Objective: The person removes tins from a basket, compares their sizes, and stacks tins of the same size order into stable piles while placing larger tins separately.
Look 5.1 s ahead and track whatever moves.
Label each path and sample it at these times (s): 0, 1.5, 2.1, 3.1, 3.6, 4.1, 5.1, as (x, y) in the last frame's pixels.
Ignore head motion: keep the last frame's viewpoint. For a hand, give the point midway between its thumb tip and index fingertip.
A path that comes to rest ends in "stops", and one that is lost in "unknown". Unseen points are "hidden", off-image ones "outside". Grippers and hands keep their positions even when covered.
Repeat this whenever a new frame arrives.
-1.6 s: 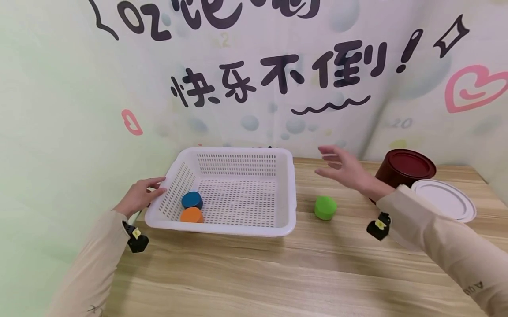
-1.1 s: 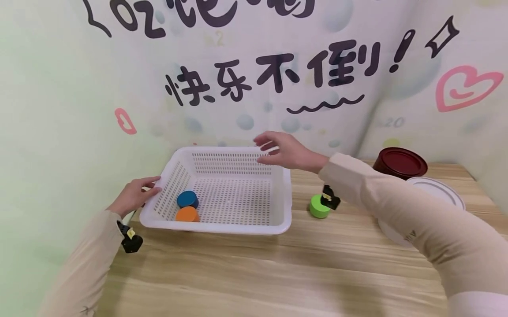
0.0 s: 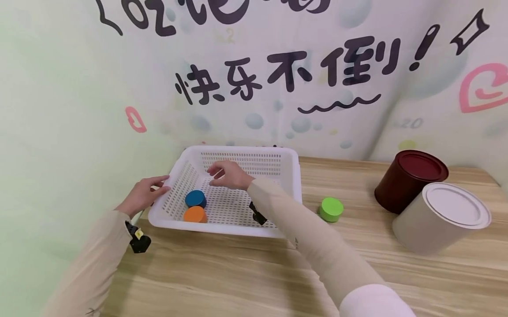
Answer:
small blue tin: (195, 199) (195, 198) (195, 197) (201, 199) (210, 198) (211, 197) (242, 171)
right hand: (208, 178) (200, 194) (197, 196) (199, 197) (208, 194) (207, 198) (237, 168)

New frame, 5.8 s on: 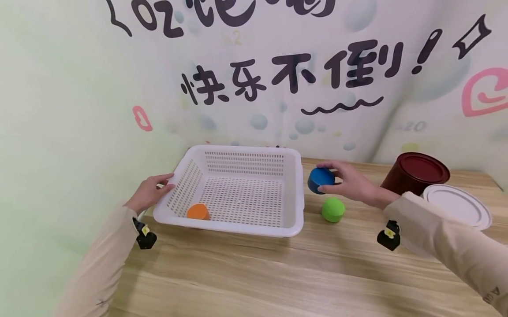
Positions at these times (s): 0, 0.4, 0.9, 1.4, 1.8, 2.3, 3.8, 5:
small blue tin: (321, 180) (333, 194) (336, 200) stops
right hand: (317, 177) (329, 190) (331, 197) (331, 195) (324, 169) (259, 143) (202, 207) (204, 208)

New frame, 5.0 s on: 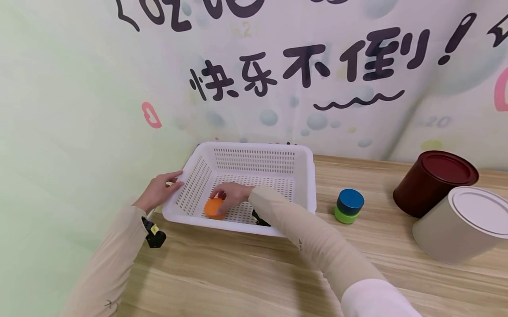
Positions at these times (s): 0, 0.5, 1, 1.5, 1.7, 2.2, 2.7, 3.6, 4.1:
small orange tin: (214, 208) (220, 200) (224, 196) (224, 194) (223, 188) (239, 175) (293, 169) (353, 188) (354, 192)
right hand: (213, 206) (216, 195) (219, 193) (219, 195) (218, 189) (233, 177) (287, 169) (348, 182) (350, 188)

